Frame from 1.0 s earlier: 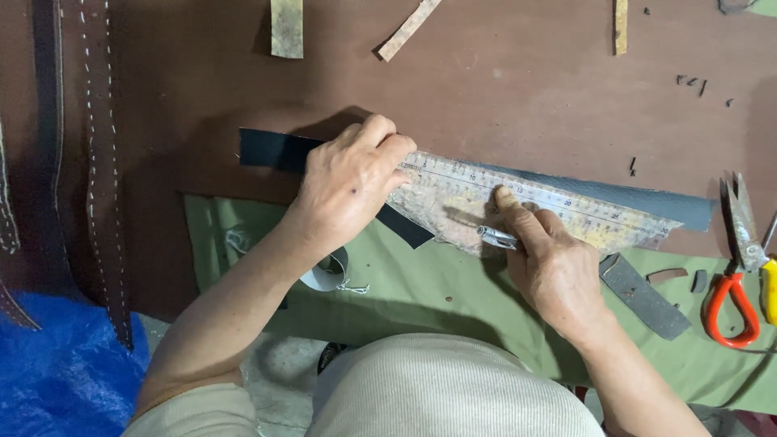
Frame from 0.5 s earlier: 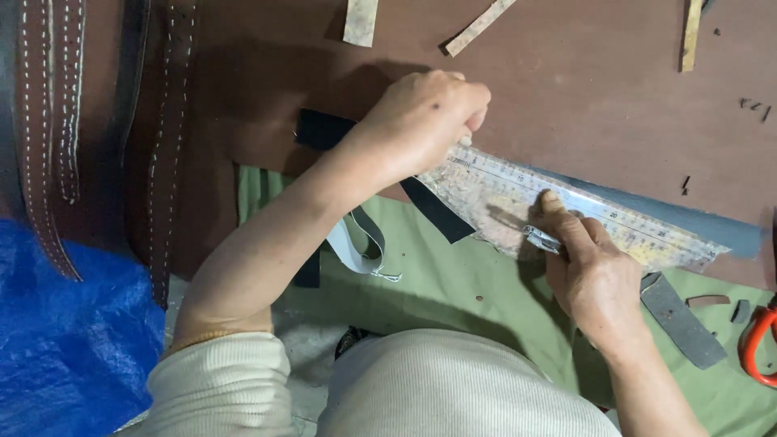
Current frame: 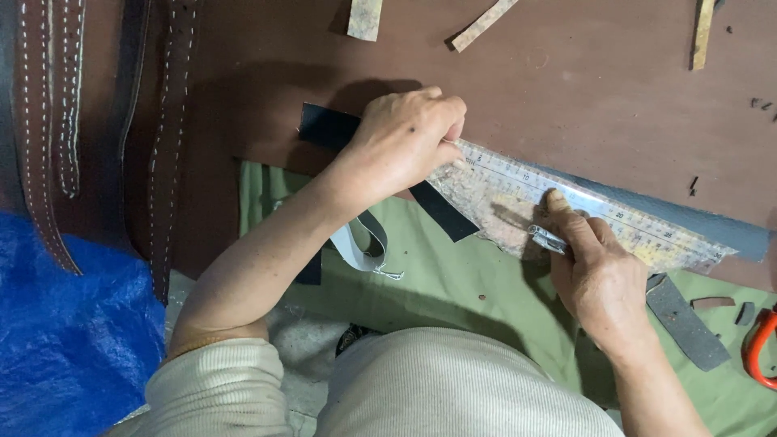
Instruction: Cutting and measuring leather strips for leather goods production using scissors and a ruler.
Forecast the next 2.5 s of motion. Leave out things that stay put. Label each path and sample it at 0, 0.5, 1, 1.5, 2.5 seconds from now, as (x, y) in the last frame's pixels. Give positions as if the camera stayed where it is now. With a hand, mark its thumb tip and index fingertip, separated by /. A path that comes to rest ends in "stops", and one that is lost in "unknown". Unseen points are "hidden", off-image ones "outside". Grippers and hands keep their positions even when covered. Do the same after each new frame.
clear plastic ruler: (585, 208) (581, 207) (577, 207) (575, 204) (563, 200)
curled black strip with pale grey backing: (433, 204) (375, 181) (368, 187) (356, 194) (417, 232)
left hand: (460, 158)/(442, 141) (458, 195)/(459, 178) (434, 228)/(444, 191) (461, 233)/(460, 198) (457, 184)/(457, 133)
right hand: (568, 250)/(555, 197) (568, 253)/(556, 197) (562, 245)/(554, 200) (564, 252)/(554, 200) (626, 257)/(660, 213)

